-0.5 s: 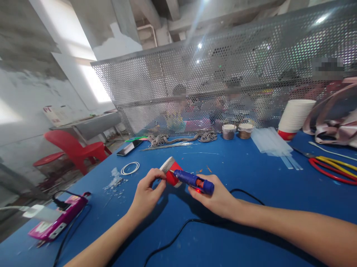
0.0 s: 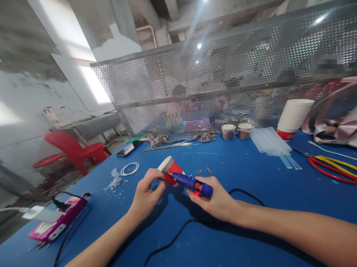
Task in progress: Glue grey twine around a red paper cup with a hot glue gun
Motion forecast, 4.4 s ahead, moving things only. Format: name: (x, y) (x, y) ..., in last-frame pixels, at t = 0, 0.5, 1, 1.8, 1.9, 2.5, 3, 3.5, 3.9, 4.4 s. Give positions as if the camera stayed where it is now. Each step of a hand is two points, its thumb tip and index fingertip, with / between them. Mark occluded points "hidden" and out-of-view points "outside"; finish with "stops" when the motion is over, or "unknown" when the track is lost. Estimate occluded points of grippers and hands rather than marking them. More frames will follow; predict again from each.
red paper cup wrapped with grey twine: (170, 171) (171, 173) (170, 173) (175, 178) (176, 179) (179, 183) (181, 186) (182, 189) (182, 189) (178, 192)
blue hot glue gun: (193, 184) (198, 171) (196, 174) (193, 170) (193, 170) (192, 171) (194, 169) (194, 170) (193, 172) (191, 177)
left hand: (163, 180)/(165, 183) (161, 179)/(163, 183) (161, 180)/(162, 183) (171, 182)/(168, 173) (174, 184)/(170, 176) (176, 187)/(173, 183) (175, 188)/(173, 183) (173, 188)/(173, 184) (174, 189)/(172, 185) (172, 187)/(169, 187)
right hand: (188, 193)/(195, 198) (190, 181)/(200, 189) (189, 184)/(199, 191) (182, 183)/(186, 178) (180, 184)/(184, 178) (182, 185)/(184, 179) (186, 180)/(187, 178) (188, 182)/(187, 179) (187, 184)/(187, 181) (185, 190)/(186, 185)

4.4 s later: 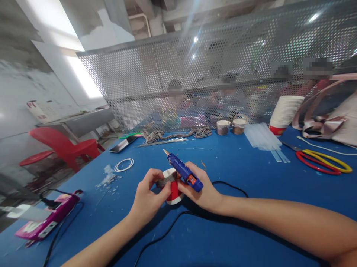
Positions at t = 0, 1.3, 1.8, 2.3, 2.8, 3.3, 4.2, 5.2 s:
red paper cup wrapped with grey twine: (172, 187) (172, 185) (164, 170) (155, 160) (152, 164) (155, 169) (168, 184) (127, 193)
blue hot glue gun: (185, 172) (186, 167) (195, 157) (192, 158) (193, 156) (190, 159) (190, 163) (138, 169)
left hand: (166, 182)/(163, 183) (165, 181)/(161, 181) (154, 174)/(154, 171) (155, 168)/(158, 161) (146, 161)/(150, 161) (148, 166)/(152, 173) (125, 198)/(120, 212) (129, 225)/(121, 240)
right hand: (179, 184)/(180, 180) (176, 179)/(181, 175) (188, 166)/(190, 165) (186, 167)/(185, 164) (187, 167)/(187, 161) (183, 172)/(184, 166) (185, 176)/(184, 170) (130, 193)/(136, 177)

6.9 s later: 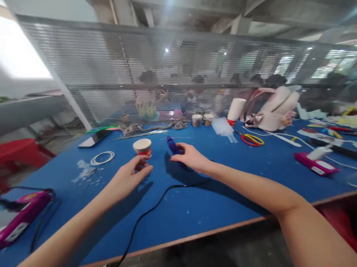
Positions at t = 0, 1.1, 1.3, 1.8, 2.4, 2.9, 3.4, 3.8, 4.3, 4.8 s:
blue hot glue gun: (173, 148) (164, 153) (162, 154) (160, 155) (161, 155) (162, 156) (160, 155) (161, 153) (161, 153) (158, 151)
long translucent glue stick: hidden (232, 138) (230, 137) (248, 143) (215, 122) (231, 143) (198, 172) (196, 177) (196, 179) (197, 174)
right hand: (171, 159)/(170, 151) (230, 142)/(233, 140) (230, 142)/(231, 139) (257, 143)/(252, 146) (209, 121)/(212, 126) (189, 145)/(189, 147) (174, 162)/(169, 161) (174, 162)/(171, 164) (173, 164)/(170, 164) (176, 163)/(174, 164)

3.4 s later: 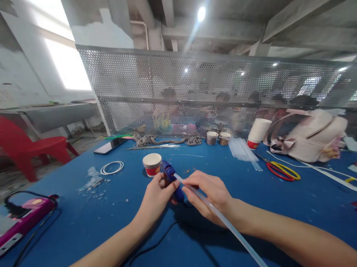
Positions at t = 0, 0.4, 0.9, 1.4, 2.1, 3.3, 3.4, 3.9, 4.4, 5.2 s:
blue hot glue gun: (171, 175) (171, 172) (171, 173) (169, 170) (169, 169) (166, 167) (167, 167) (180, 169) (180, 166) (182, 166)
long translucent glue stick: (219, 214) (215, 220) (215, 224) (214, 218) (223, 215) (225, 216) (225, 215) (242, 212) (250, 213) (252, 221)
left hand: (180, 180)/(174, 181) (179, 183)/(173, 178) (179, 184)/(172, 178) (179, 183)/(172, 178) (179, 182)/(171, 178) (177, 177)/(168, 173) (177, 176)/(168, 173) (184, 184)/(179, 173) (185, 186)/(183, 182) (182, 188)/(185, 185)
right hand: (186, 191)/(181, 189) (187, 191)/(182, 192) (185, 192)/(181, 192) (189, 192)/(187, 193) (190, 185)/(190, 184) (187, 184)/(189, 179) (186, 185)/(186, 179) (183, 175)/(175, 173) (181, 178)/(175, 175) (183, 179)/(176, 171)

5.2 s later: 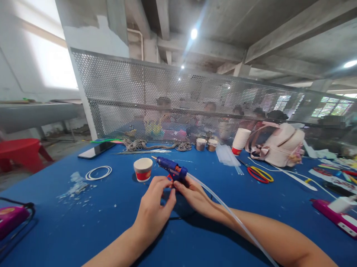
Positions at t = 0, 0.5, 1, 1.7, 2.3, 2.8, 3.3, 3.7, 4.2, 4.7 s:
blue hot glue gun: (173, 170) (170, 177) (174, 175) (169, 172) (167, 171) (165, 171) (167, 171) (170, 171) stops
long translucent glue stick: (231, 213) (228, 216) (231, 208) (231, 206) (235, 203) (204, 168) (204, 161) stops
left hand: (173, 191)/(176, 187) (201, 209)/(209, 195) (193, 210)/(200, 205) (180, 190)/(179, 185) (178, 188)/(176, 185) (177, 187)/(175, 185) (179, 189)/(177, 191) stops
right hand: (174, 182)/(168, 175) (183, 193)/(176, 193) (180, 188)/(177, 187) (186, 179)/(185, 168) (193, 177)/(189, 176) (188, 170)/(190, 174) (186, 176)/(180, 189) (186, 166)/(184, 165) (183, 164)/(183, 169) (111, 170)/(126, 183)

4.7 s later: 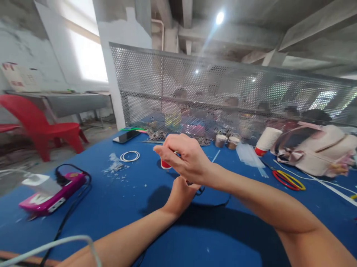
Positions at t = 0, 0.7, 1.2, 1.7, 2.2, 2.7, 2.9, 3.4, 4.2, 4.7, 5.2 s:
red paper cup wrapped with grey twine: (166, 163) (166, 163) (174, 157) (171, 156) (173, 161) (177, 164) (179, 165) (181, 171) stops
blue hot glue gun: (195, 161) (198, 160) (202, 153) (202, 162) (208, 164) (210, 175) (211, 175) (214, 173) (202, 186) stops
right hand: (155, 152)/(165, 165) (196, 171)/(196, 167) (196, 162)/(195, 158) (197, 170)/(196, 166) (205, 170)/(204, 168) (208, 181)/(207, 177) (209, 182)/(207, 178) (210, 179)/(209, 177) (204, 194)/(202, 190) (204, 193)/(203, 192) (205, 192)/(205, 193)

